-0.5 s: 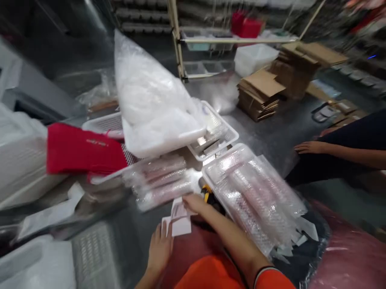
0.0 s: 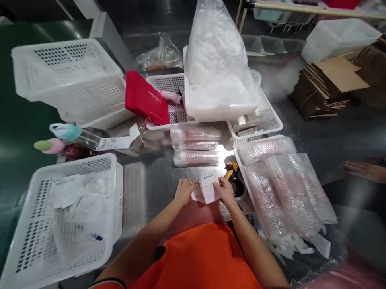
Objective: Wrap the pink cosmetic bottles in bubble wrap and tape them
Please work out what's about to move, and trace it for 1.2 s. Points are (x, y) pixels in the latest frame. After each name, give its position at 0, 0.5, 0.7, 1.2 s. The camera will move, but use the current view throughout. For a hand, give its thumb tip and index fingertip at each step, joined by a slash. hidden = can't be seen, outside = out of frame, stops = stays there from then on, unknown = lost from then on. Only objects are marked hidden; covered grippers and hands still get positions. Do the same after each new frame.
white printed paper slip: (209, 186) (207, 207) (206, 216) (189, 212)
white paper slip: (198, 193) (199, 193) (196, 197) (175, 206)
left hand: (189, 197)/(196, 185) (188, 197)/(194, 186) (188, 195)/(192, 192) (174, 206)/(183, 203)

